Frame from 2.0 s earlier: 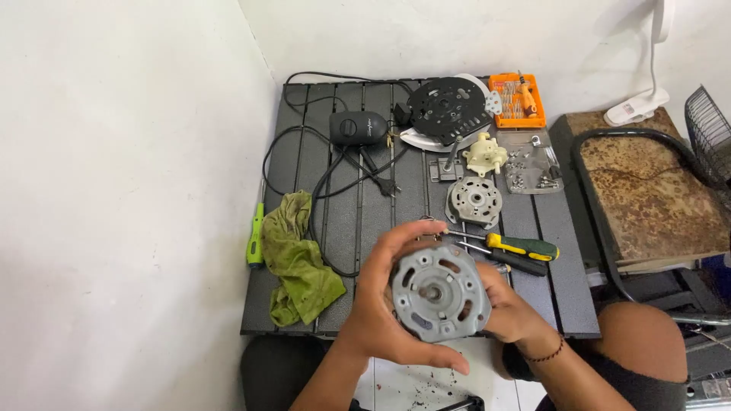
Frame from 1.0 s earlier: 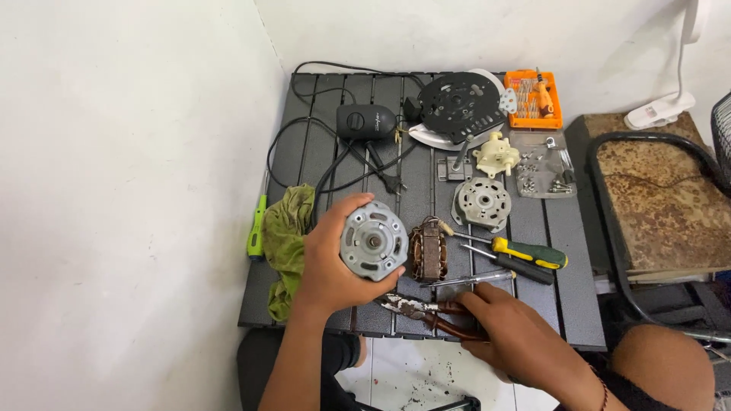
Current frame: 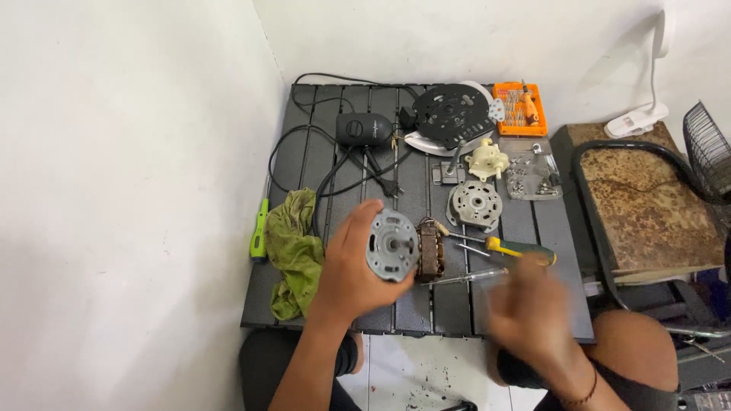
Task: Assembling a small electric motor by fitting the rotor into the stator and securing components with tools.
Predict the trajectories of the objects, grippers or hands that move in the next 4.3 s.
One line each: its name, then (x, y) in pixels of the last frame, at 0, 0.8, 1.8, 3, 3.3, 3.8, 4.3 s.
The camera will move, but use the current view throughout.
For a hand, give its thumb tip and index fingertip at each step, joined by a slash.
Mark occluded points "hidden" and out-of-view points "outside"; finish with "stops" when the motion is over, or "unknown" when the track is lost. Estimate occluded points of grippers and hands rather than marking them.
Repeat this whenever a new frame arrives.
rotor with shaft and grey end housing: (392, 244) (385, 239) (369, 233) (374, 234) (409, 246) (414, 252) (409, 254)
brown-handled pliers: (523, 280) (512, 264) (478, 258) (448, 302) (461, 301) stops
left hand: (413, 270)/(385, 207) (405, 262)/(376, 203) (399, 251)/(357, 196) (360, 248)/(365, 205) (391, 264)/(400, 220) (382, 258)/(416, 231) (391, 269)/(408, 223)
right hand: (503, 292)/(516, 285) (502, 291)/(522, 266) (474, 291)/(496, 278) (486, 323)/(477, 293) (445, 310)/(442, 285) (458, 293)/(456, 309) (449, 297)/(439, 293)

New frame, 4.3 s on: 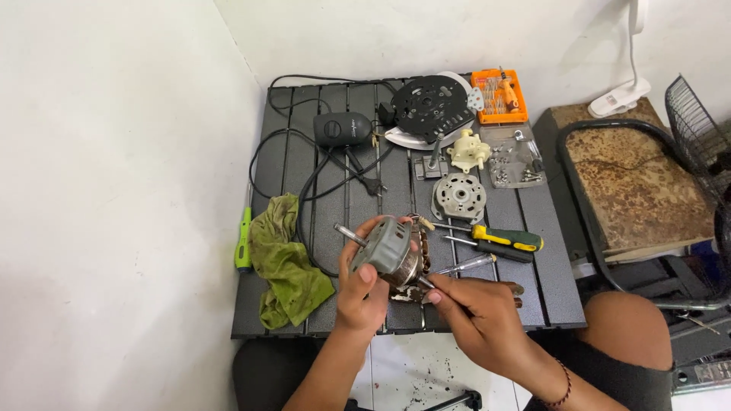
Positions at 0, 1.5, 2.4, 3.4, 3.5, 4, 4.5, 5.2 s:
rotor with shaft and grey end housing: (391, 252) (342, 236) (335, 222) (376, 206) (376, 205) (372, 203) (380, 198) (375, 189)
silver perforated motor end cover: (459, 196) (459, 196) (459, 196) (459, 196) (459, 196) (461, 196) (465, 192) (354, 212)
left hand: (370, 270)/(388, 221) (328, 245)/(335, 194) (369, 222)/(321, 199) (392, 210)/(333, 190) (392, 207)/(334, 188) (384, 208)/(346, 185) (390, 209)/(355, 187) (350, 224)/(340, 193)
right hand: (434, 293)/(423, 289) (505, 223)/(504, 217) (492, 225)/(488, 225) (492, 214)/(494, 195) (482, 214)/(486, 183) (460, 222)/(466, 171) (460, 219)/(484, 168) (460, 302)/(468, 278)

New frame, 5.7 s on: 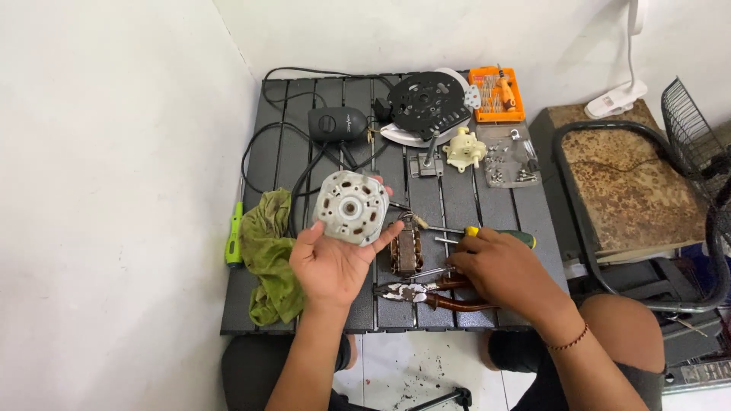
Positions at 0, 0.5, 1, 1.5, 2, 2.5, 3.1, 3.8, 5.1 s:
silver perforated motor end cover: (351, 209) (352, 220) (384, 245) (383, 245) (382, 247) (378, 248) (373, 251) (388, 262) (389, 250)
clear-handled tester screwdriver: (437, 271) (450, 279) (423, 257) (413, 260) (412, 262) (396, 256) (392, 259) (432, 258) (414, 263)
left hand: (320, 225)/(343, 178) (327, 230)/(362, 182) (351, 243)/(390, 198) (355, 244)/(390, 204) (356, 248)/(391, 204) (353, 249)/(380, 212) (346, 252)/(371, 215) (364, 216)/(420, 233) (361, 230)/(404, 210)
right hand: (460, 268)/(455, 267) (474, 278)/(464, 277) (452, 280)/(435, 255) (442, 291)/(422, 255) (439, 295)/(420, 260) (430, 290)/(410, 262) (424, 288)/(408, 265) (420, 294)/(438, 238) (434, 285)/(423, 255)

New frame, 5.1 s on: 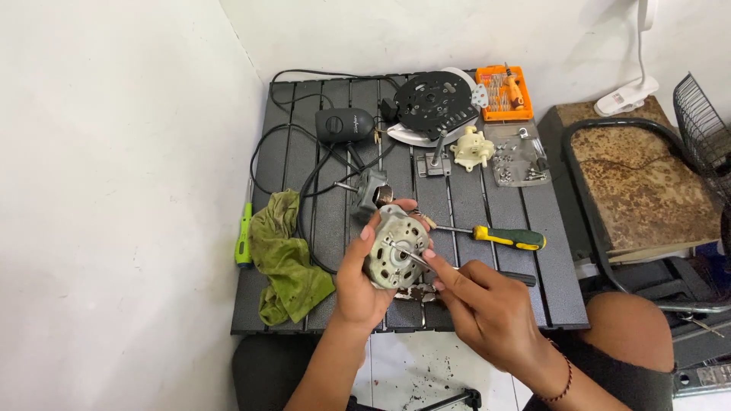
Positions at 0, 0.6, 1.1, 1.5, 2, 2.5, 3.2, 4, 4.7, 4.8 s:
silver perforated motor end cover: (396, 250) (395, 251) (395, 251) (386, 244) (428, 249) (403, 253) (406, 259) stops
clear-handled tester screwdriver: (423, 263) (416, 261) (414, 257) (448, 246) (467, 256) (437, 274) stops
left hand: (369, 230)/(411, 210) (371, 232)/(408, 213) (370, 234)/(407, 212) (365, 235)/(410, 201) (405, 265)/(436, 207) (374, 225)/(423, 225) (386, 227)/(432, 228) (385, 231)/(431, 234) stops
right hand: (442, 284)/(431, 255) (434, 284)/(425, 257) (433, 281)/(426, 256) (428, 291)/(453, 218) (417, 302)/(452, 225) (455, 290)/(441, 266) (455, 287)/(443, 266) (451, 290)/(453, 279) (447, 288)/(454, 286) (448, 286)/(451, 276)

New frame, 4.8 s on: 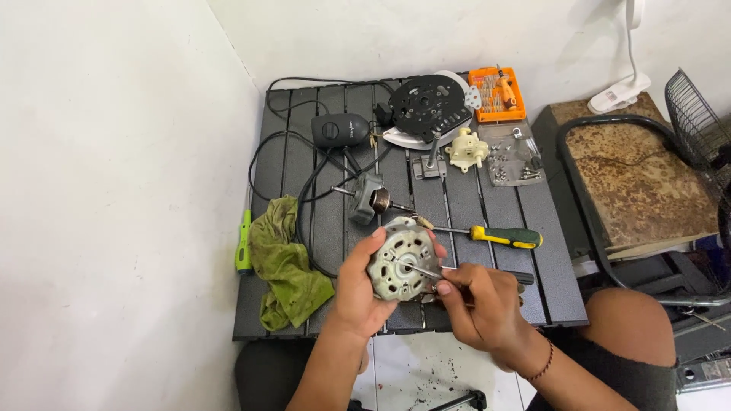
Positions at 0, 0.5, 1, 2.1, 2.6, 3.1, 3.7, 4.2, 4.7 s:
silver perforated motor end cover: (403, 261) (384, 241) (374, 239) (404, 250) (400, 247) (392, 242) (393, 244) (402, 260) (407, 267)
clear-handled tester screwdriver: (433, 275) (478, 210) (478, 214) (488, 215) stops
black-handled screwdriver: (498, 275) (498, 275) (498, 275) (485, 273) (480, 270) (478, 268) (462, 266) (453, 284) (452, 289)
left hand: (384, 231)/(428, 234) (357, 222)/(406, 207) (363, 229)/(392, 204) (372, 224)/(426, 215) (372, 224)/(421, 213) (363, 224)/(405, 206) (368, 235)/(405, 210) (383, 235)/(427, 228) (389, 236)/(436, 239)
right hand: (444, 285)/(447, 276) (492, 215)/(482, 207) (480, 219)/(475, 212) (492, 266)/(487, 269) (486, 270)/(482, 272) (486, 270)/(481, 266) (470, 280)/(445, 252) (461, 292)/(429, 268) (457, 296)/(425, 278)

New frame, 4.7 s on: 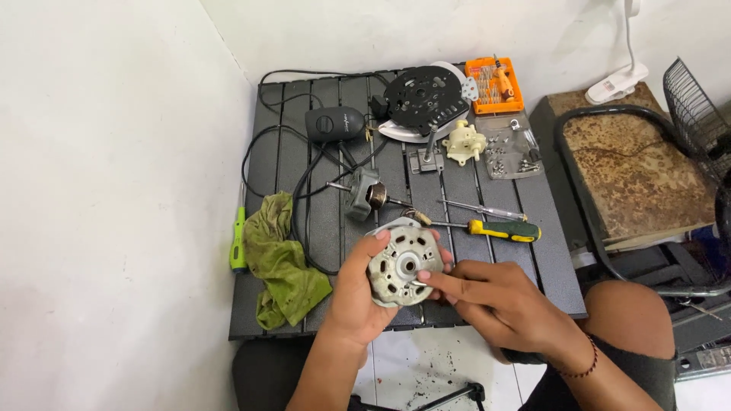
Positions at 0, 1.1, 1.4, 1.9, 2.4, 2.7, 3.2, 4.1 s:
silver perforated motor end cover: (404, 265) (404, 268) (403, 266) (415, 245) (431, 242) (421, 250) (417, 249) (426, 243)
black-handled screwdriver: (451, 287) (459, 284) (458, 283) (463, 276) (479, 247) (466, 259) (463, 251) (471, 249)
left hand: (386, 233)/(434, 235) (392, 232)/(436, 246) (391, 231)/(433, 245) (417, 248)/(400, 209) (431, 245)/(419, 218) (440, 249)/(411, 229) (437, 246)/(406, 224) (426, 242)/(423, 222)
right hand: (456, 293)/(423, 275) (452, 291)/(419, 281) (449, 292)/(418, 280) (418, 314)/(437, 248) (466, 253)/(456, 250) (452, 273)/(447, 246) (451, 271)/(441, 243) (484, 263)/(472, 250)

